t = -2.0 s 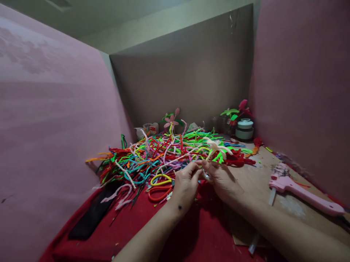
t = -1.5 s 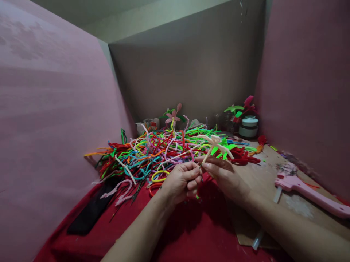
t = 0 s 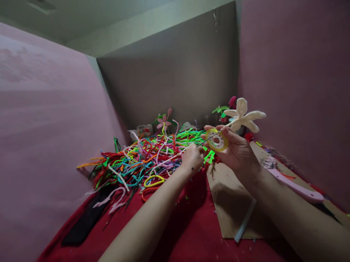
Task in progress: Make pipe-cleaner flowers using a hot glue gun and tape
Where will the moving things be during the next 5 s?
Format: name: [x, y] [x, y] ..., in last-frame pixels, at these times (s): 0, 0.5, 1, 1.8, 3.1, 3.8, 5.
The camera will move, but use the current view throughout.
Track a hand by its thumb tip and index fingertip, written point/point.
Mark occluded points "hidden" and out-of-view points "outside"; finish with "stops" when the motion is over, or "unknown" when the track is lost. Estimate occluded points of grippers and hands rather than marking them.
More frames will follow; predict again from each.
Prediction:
cream pipe-cleaner flower: [241, 119] [245, 118] [228, 126] [203, 139] [199, 143] [200, 143] [204, 145]
yellow roll of tape: [217, 140] [220, 138] [211, 148] hidden hidden hidden hidden
long green pipe-cleaner leaf: hidden hidden [185, 127] [194, 144] [187, 145] [191, 143] [195, 147]
left hand: [205, 154]/[207, 156] [208, 156]/[207, 156] [186, 142]/[187, 148] [196, 160]/[193, 171] [191, 166]/[194, 168] [189, 167]/[194, 171] [195, 171]/[197, 173]
right hand: [223, 128]/[221, 128] [226, 126]/[223, 127] [210, 138]/[206, 138] [196, 159]/[196, 158] [190, 165]/[189, 164] [190, 164]/[187, 160] [196, 168]/[189, 164]

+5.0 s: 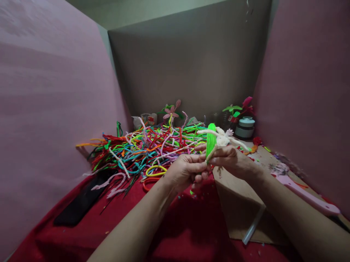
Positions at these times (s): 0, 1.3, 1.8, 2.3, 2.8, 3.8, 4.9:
cream pipe-cleaner flower: [222, 140] [219, 133] [217, 129] [220, 129] [218, 131] [219, 135] [211, 130]
long green pipe-cleaner leaf: [211, 140] [233, 142] [227, 143] [219, 142] [209, 133] [211, 141] [224, 140]
left hand: [209, 166]/[210, 168] [208, 163]/[211, 161] [206, 158]/[204, 167] [207, 159]/[206, 162] [203, 155]/[198, 164] [200, 157]/[201, 164] [207, 160]/[205, 168]
right hand: [209, 162]/[202, 157] [207, 157]/[203, 153] [205, 155]/[202, 148] [205, 156]/[198, 149] [204, 156]/[199, 153] unknown

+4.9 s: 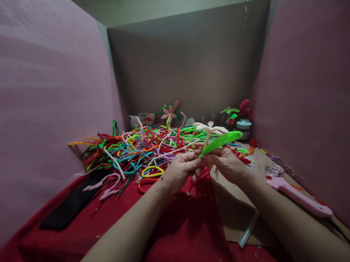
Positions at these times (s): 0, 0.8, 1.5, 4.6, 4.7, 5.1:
cream pipe-cleaner flower: [209, 130] [219, 135] [219, 138] [223, 135] [225, 135] [222, 139]
long green pipe-cleaner leaf: [222, 141] [211, 141] [204, 133] [209, 136] [213, 134] [210, 137]
left hand: [205, 160]/[202, 169] [204, 160]/[202, 167] [200, 161]/[202, 163] [193, 154]/[191, 152] [205, 153]/[203, 149] [198, 159]/[202, 160]

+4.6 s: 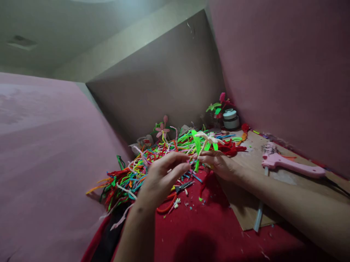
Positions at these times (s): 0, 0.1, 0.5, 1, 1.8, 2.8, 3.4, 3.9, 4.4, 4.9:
cream pipe-cleaner flower: [208, 138] [209, 137] [209, 140] [203, 142] [199, 140] [203, 146] [199, 141] [195, 139] stops
long green pipe-cleaner leaf: [197, 143] [198, 140] [199, 143] [197, 149] [200, 150] [211, 152] [209, 148] [199, 143] [199, 142] [201, 140]
left hand: [184, 168]/[183, 166] [197, 160]/[195, 156] [196, 166]/[201, 164] [197, 166]/[200, 169] [199, 167]/[201, 173] [195, 168]/[201, 170] [197, 164]/[197, 173] [196, 169]/[199, 172] [198, 173]/[201, 166] [199, 174]/[201, 173]
right hand: [200, 159]/[196, 158] [200, 159]/[197, 159] [197, 157]/[195, 160] [196, 163]/[193, 165] [197, 163]/[192, 161] [195, 163]/[194, 165] [195, 166]/[191, 164] [195, 165]/[196, 164] [197, 161]/[196, 164] [199, 161]/[195, 160]

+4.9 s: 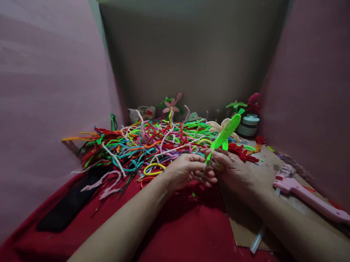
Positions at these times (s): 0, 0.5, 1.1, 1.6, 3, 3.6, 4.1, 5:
cream pipe-cleaner flower: [221, 128] [222, 130] [223, 130] hidden [230, 135] [230, 134] [229, 137] [220, 132]
long green pipe-cleaner leaf: [226, 132] [227, 134] [228, 133] hidden [220, 134] [214, 135] [215, 139] [218, 144]
left hand: [209, 168]/[210, 167] [212, 166]/[208, 167] [209, 166]/[210, 169] [201, 164]/[205, 165] [206, 159]/[208, 167] [209, 161]/[210, 168] [203, 160]/[205, 167] [204, 162]/[206, 167]

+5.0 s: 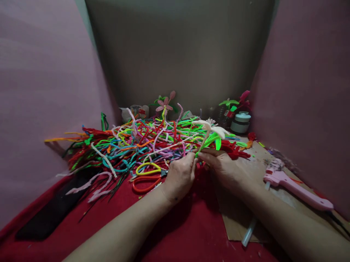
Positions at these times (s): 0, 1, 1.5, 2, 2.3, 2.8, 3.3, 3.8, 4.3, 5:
cream pipe-cleaner flower: [211, 129] [212, 127] [215, 130] [214, 127] [216, 132] [212, 127] [213, 130] [220, 129] [224, 131] [225, 130]
yellow roll of tape: hidden [209, 165] [208, 164] [207, 165] [207, 164] [206, 163] [207, 163] [207, 162] [202, 165] [203, 167]
long green pipe-cleaner leaf: [209, 140] [217, 134] [206, 130] [200, 131] [202, 134] [207, 139] [211, 140] [208, 143] stops
left hand: [197, 159]/[199, 164] [202, 159]/[202, 167] [200, 158]/[196, 167] [202, 159]/[202, 165] [199, 162]/[200, 164] [200, 156]/[200, 163] [200, 160]/[202, 165] [181, 142]/[188, 150] [185, 145]/[201, 149] [184, 144]/[202, 149]
right hand: [198, 153]/[193, 153] [200, 156]/[202, 155] [200, 156]/[196, 151] [200, 155]/[198, 154] [197, 156]/[198, 157] [200, 154]/[193, 152] [199, 157]/[197, 153] [201, 151]/[195, 149] [198, 155]/[190, 151] [198, 158]/[190, 152]

